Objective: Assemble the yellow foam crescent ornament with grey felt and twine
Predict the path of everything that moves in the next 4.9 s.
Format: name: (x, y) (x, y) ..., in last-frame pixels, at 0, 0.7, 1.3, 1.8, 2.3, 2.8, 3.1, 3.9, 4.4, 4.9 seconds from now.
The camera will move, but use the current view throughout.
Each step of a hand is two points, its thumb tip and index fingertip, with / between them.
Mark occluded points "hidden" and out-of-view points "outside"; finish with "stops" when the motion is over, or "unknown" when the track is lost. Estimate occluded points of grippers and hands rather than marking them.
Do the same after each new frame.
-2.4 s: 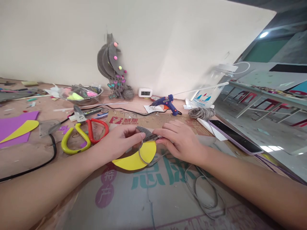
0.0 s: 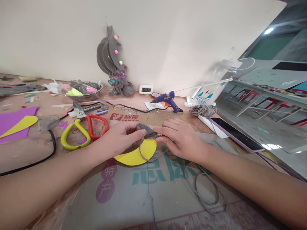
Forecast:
yellow foam crescent partly wrapped in twine: (146, 151) (144, 150) (145, 147) (146, 145) (147, 146) stops
small thread snips: (156, 135) (155, 135) (160, 130) (165, 116) (164, 132) (165, 131) (165, 131) (160, 130) (159, 133) (166, 123)
left hand: (148, 131)/(141, 140) (147, 131)/(140, 140) (147, 128)/(139, 136) (147, 127)/(140, 135) (150, 132)/(143, 139) (149, 133)/(142, 141) (148, 132)/(141, 141) (144, 126)/(137, 137) stops
right hand: (158, 139)/(154, 132) (157, 138)/(153, 131) (160, 134)/(157, 127) (163, 119)/(160, 114) (153, 135)/(156, 141) (154, 133)/(158, 140) (154, 133)/(158, 140) (161, 133)/(156, 126) (159, 136)/(155, 131) (164, 127)/(160, 120)

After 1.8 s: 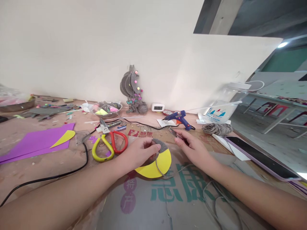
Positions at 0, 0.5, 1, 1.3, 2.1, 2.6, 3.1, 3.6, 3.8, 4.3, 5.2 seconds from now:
small thread snips: (177, 135) (178, 151) (179, 150) (178, 150) (174, 148) (173, 151) (179, 142) (179, 148) (179, 148) (178, 151) (173, 148)
left hand: (163, 145)/(156, 153) (165, 150)/(158, 156) (164, 151)/(158, 158) (163, 150)/(157, 158) (160, 144)/(153, 154) (160, 144)/(154, 155) (160, 143)/(154, 154) (163, 146)/(162, 151) (162, 146)/(160, 151) (165, 150)/(161, 153) (159, 143)/(156, 151)
right hand: (176, 138)/(173, 133) (168, 153)/(171, 159) (169, 151)/(172, 158) (169, 151)/(172, 158) (175, 152)/(170, 144) (173, 154)/(169, 149) (177, 146)/(174, 139) (170, 149)/(170, 153) (169, 149)/(171, 154) (168, 151)/(170, 156) (173, 152)/(170, 147)

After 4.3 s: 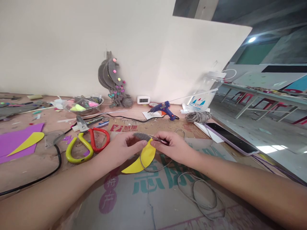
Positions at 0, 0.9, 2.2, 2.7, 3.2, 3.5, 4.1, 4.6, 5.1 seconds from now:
small thread snips: (161, 141) (155, 139) (153, 142) (163, 130) (161, 141) (164, 137) stops
left hand: (147, 142)/(144, 145) (141, 135)/(138, 144) (142, 137)/(138, 146) (141, 136)/(138, 146) (146, 141)/(144, 142) (145, 139)/(141, 145) (142, 134)/(139, 145) (144, 136)/(140, 147) (145, 140)/(143, 148)
right hand: (151, 142)/(153, 147) (156, 143)/(153, 138) (154, 146)/(151, 140) (159, 135)/(156, 129) (151, 143)/(153, 147) (153, 138)/(155, 144) (153, 138)/(155, 144) (152, 141)/(152, 145) (152, 141)/(154, 145)

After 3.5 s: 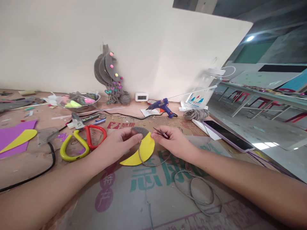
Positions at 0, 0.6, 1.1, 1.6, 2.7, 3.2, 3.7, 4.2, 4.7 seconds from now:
yellow foam crescent partly wrapped in twine: (147, 147) (146, 147) (146, 152) (147, 154) (141, 144) (142, 140) (144, 141) (143, 139) (143, 138)
small thread snips: (162, 134) (161, 133) (160, 135) (161, 134) (112, 123) stops
blue hot glue gun: (162, 105) (162, 105) (162, 105) (162, 105) (162, 105) (162, 105) (162, 105) (161, 105) (168, 97)
left hand: (143, 136)/(139, 143) (140, 131)/(137, 142) (142, 133)/(138, 144) (143, 137)/(141, 145) (136, 130)/(135, 136) (134, 126)/(133, 132) (135, 126)/(131, 135) (134, 124)/(130, 133) (134, 123)/(131, 133)
right hand: (151, 135)/(154, 141) (151, 135)/(154, 141) (150, 138)/(151, 142) (150, 138)/(152, 142) (128, 106)/(127, 112) (144, 130)/(147, 137) (173, 112)/(172, 108) (161, 109)/(162, 108) (163, 105)/(161, 109)

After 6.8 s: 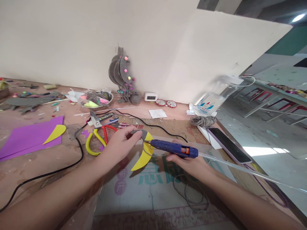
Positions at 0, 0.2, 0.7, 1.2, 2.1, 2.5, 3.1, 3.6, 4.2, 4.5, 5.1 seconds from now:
yellow foam crescent partly wrapped in twine: (147, 150) (147, 151) (146, 150) (147, 150) (148, 152) (149, 152) (153, 155) (153, 152) (149, 144) (149, 144) (149, 148)
blue hot glue gun: (177, 149) (177, 150) (177, 150) (178, 148) (178, 146) (177, 144) (181, 120) (168, 108) stops
left hand: (142, 131)/(139, 140) (142, 131)/(138, 140) (141, 131)/(137, 140) (142, 132)/(137, 141) (142, 134)/(136, 142) (143, 136)/(139, 143) (146, 139)/(142, 147) (146, 137)/(142, 145) (140, 133)/(137, 139) (140, 133)/(138, 139) (142, 136)/(140, 142)
right hand: (165, 155)/(173, 156) (165, 156)/(174, 157) (165, 155)/(172, 156) (167, 153)/(172, 154) (168, 150)/(171, 150) (168, 149)/(170, 148) (177, 123)/(176, 121) (166, 111)/(169, 113) (166, 139)/(166, 137) (160, 160)/(155, 152) (162, 141)/(160, 143)

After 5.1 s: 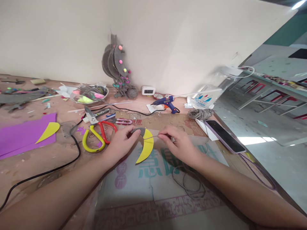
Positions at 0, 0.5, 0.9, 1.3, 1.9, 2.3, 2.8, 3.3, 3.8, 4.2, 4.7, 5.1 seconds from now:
yellow foam crescent partly wrapped in twine: (148, 143) (148, 142) (148, 145) (150, 150) (149, 155) (149, 157) (155, 150) (159, 143) (157, 146) (158, 149) (155, 154) (154, 156)
left hand: (140, 131)/(138, 137) (140, 131)/(137, 137) (141, 132)/(138, 138) (143, 137)/(138, 143) (145, 140)/(139, 146) (146, 142)/(139, 148) (146, 136)/(142, 144) (147, 136)/(148, 137) (147, 137)/(145, 140) (148, 139)/(145, 143) (149, 142)/(149, 145) (149, 143)/(148, 146)
right hand: (160, 135)/(159, 137) (157, 139)/(153, 125) (156, 142)/(154, 142) (158, 135)/(157, 137) (156, 137)/(155, 139) (156, 138)/(155, 140) (162, 129)/(158, 122) (158, 133)/(158, 138) (156, 134)/(156, 140) (154, 137)/(151, 137) (152, 140)/(150, 140) (151, 142)/(150, 141)

